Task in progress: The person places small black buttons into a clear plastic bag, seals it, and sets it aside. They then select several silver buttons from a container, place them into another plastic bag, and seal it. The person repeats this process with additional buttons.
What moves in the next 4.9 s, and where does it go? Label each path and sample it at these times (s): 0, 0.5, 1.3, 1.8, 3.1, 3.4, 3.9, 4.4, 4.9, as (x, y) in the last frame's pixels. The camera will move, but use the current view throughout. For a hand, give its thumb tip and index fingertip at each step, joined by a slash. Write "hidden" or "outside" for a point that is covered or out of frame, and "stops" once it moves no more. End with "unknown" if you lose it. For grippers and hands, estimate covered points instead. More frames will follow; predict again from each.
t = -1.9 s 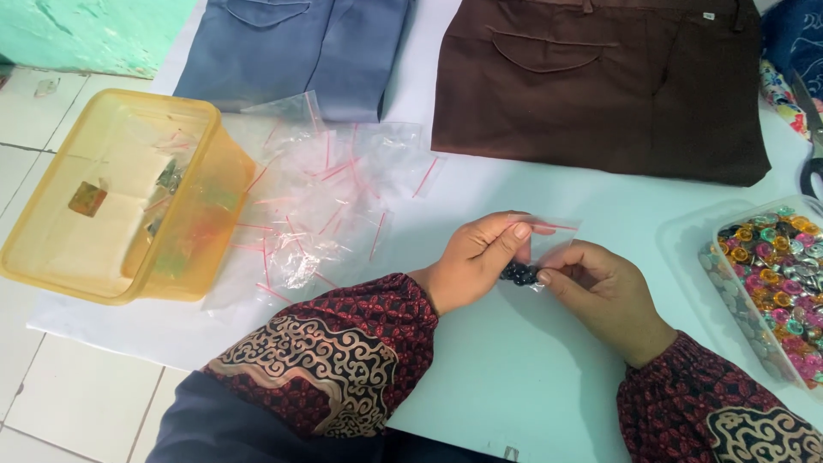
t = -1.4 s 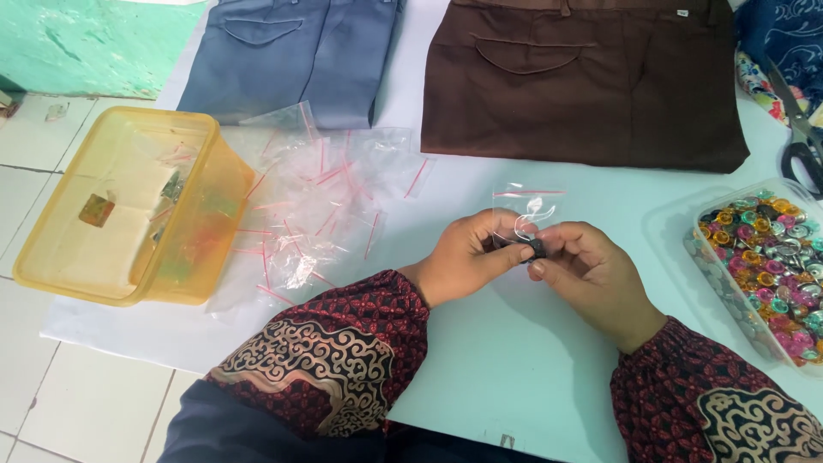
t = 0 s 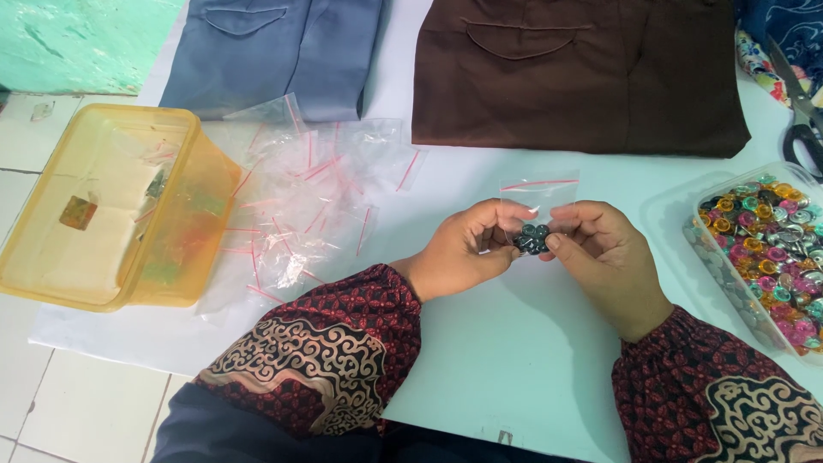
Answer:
clear zip bag of black buttons: (536, 221) (538, 221) (535, 225) (534, 227) (539, 240) stops
left hand: (519, 253)/(532, 215) (519, 260)/(537, 215) (520, 243)/(530, 216) (510, 235)/(525, 216) (510, 237)/(529, 229) (509, 238)/(528, 230) (510, 240)/(527, 230) (514, 241)/(534, 227) (516, 243)/(531, 230)
right hand: (553, 239)/(556, 217) (553, 237)/(555, 218) (554, 237)/(552, 224) (560, 235)/(553, 219) (548, 238)/(544, 236) (547, 238)/(543, 236) (549, 239)/(541, 236) (545, 238)/(538, 239) (546, 239)/(540, 245)

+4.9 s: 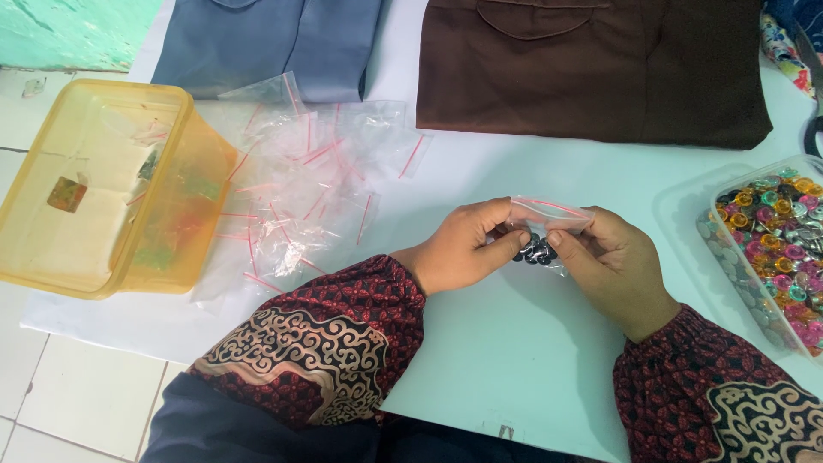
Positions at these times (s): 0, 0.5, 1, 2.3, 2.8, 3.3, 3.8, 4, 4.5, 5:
left hand: (522, 234)/(539, 220) (523, 237)/(542, 221) (525, 242)/(538, 224) (527, 243)/(538, 234) (528, 244)/(539, 235) (527, 243)/(536, 234) (528, 244)/(540, 233) (528, 245)/(537, 236) stops
right hand: (554, 230)/(547, 236) (551, 230)/(549, 239) (547, 232)/(546, 240) (547, 243)/(547, 249) (546, 242)/(545, 246) stops

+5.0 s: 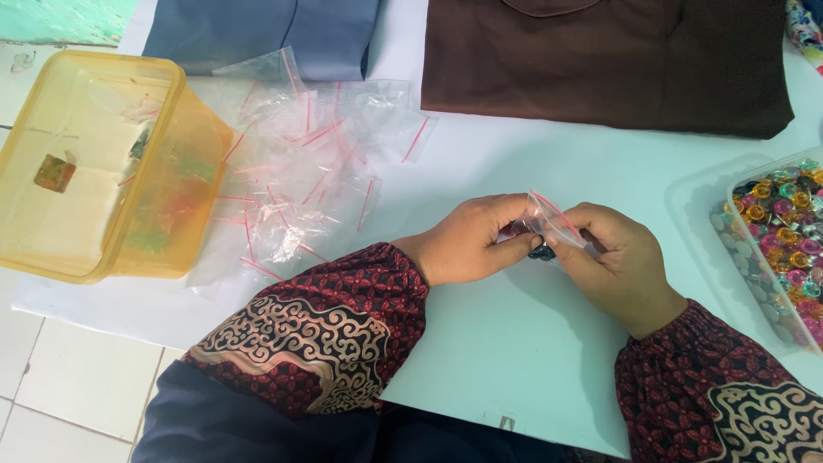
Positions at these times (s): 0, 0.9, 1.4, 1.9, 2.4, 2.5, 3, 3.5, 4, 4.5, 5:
clear zip bag of black buttons: (548, 228) (546, 229) (547, 231) (549, 232) (555, 219) (553, 217) (560, 215) (556, 199) (558, 195) (565, 198) (555, 210)
left hand: (537, 235)/(544, 227) (537, 239)/(546, 227) (537, 238)/(546, 225) (540, 242)/(549, 226) (540, 231)/(548, 211) (544, 235)/(552, 209) (546, 246)/(552, 207) (534, 223)/(545, 195) (530, 227)/(545, 186) (533, 221)/(545, 185) (532, 211)/(539, 201)
right hand: (550, 233)/(551, 237) (547, 233)/(547, 239) (547, 233)/(547, 236) (545, 235)/(545, 240) (543, 244)/(552, 224) (546, 240)/(551, 215) (569, 215)/(567, 217) (561, 230)/(570, 200) (570, 216)/(574, 195) (560, 229)/(567, 205) (564, 220)/(568, 201)

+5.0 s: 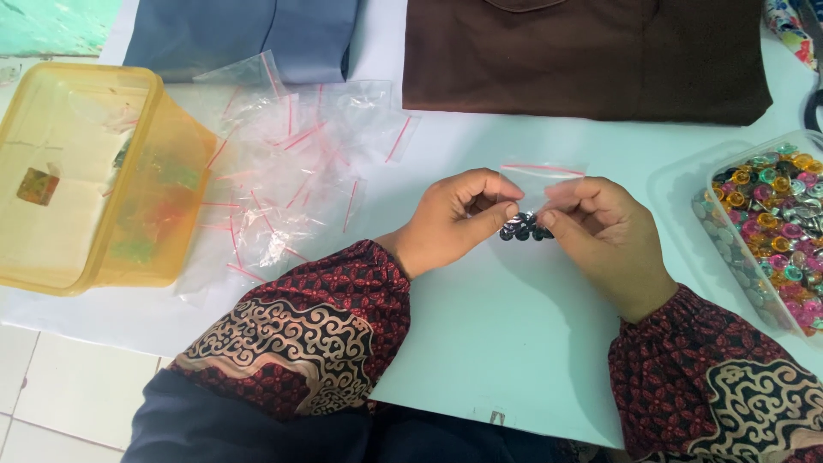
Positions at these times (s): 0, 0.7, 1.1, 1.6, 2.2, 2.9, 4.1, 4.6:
clear zip bag of black buttons: (535, 206) (530, 213) (529, 221) (520, 236) (527, 242) (525, 234) (519, 289) (513, 279)
left hand: (512, 208)/(518, 197) (511, 215)/(516, 208) (516, 210)/(519, 214) (506, 212)/(512, 210) (503, 208)/(510, 212) (502, 222)/(512, 232) (467, 299)/(485, 280) (462, 305)/(474, 286)
right hand: (544, 215)/(548, 196) (551, 216)/(552, 206) (552, 215)/(555, 208) (546, 225)/(543, 219) (551, 214)/(548, 211) (578, 209)/(562, 196) (535, 266)/(508, 261) (550, 275)/(531, 273)

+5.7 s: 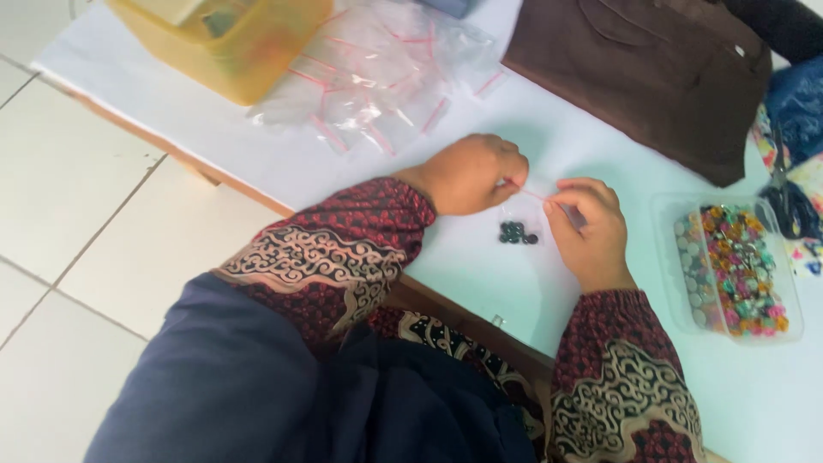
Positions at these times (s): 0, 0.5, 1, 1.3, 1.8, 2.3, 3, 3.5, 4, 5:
clear zip bag of black buttons: (522, 219) (434, 194) (219, 11) stops
empty clear zip bag: hidden hidden hidden hidden hidden hidden hidden (593, 169) (583, 154) (585, 178)
left hand: (518, 191)/(514, 187) (355, 173)/(363, 176) unknown
right hand: (547, 207)/(550, 205) (444, 173)/(443, 174) outside (361, 41)/(354, 19) (542, 200)/(541, 184) (572, 200)/(563, 190) (569, 202)/(563, 188) (620, 181)/(619, 165) (601, 177)/(619, 163) (607, 179)/(630, 153)

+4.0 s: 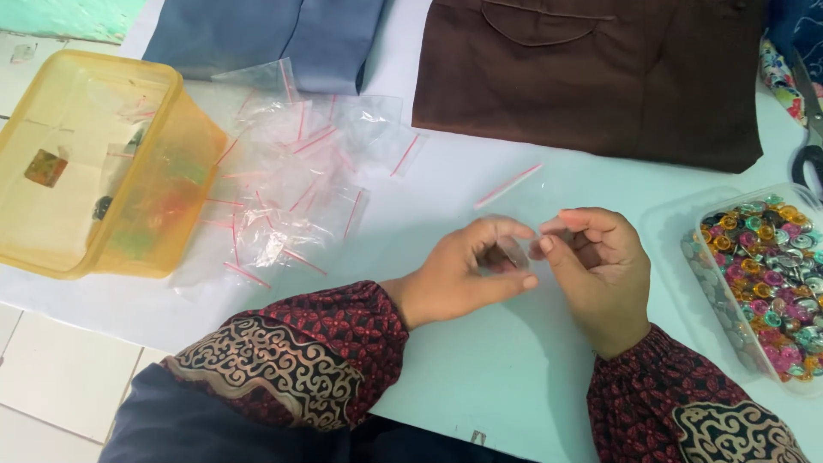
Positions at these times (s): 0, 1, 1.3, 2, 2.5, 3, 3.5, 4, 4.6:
empty clear zip bag: (521, 213) (524, 251) (515, 259) (520, 267) (473, 204) (419, 167) stops
left hand: (532, 279)/(529, 231) (510, 249)/(503, 254) (516, 262)/(498, 265) (514, 266)/(509, 262) (455, 207)/(468, 188) (434, 184)/(436, 139) (602, 340)/(628, 298) (695, 318)/(720, 249) (687, 317)/(720, 248)
right hand: (545, 241)/(561, 220) (542, 257)/(556, 223) (531, 268)/(534, 248) (536, 271)/(544, 276) (532, 268)/(529, 251) (534, 279)/(532, 269) outside outside (800, 284)/(767, 272)

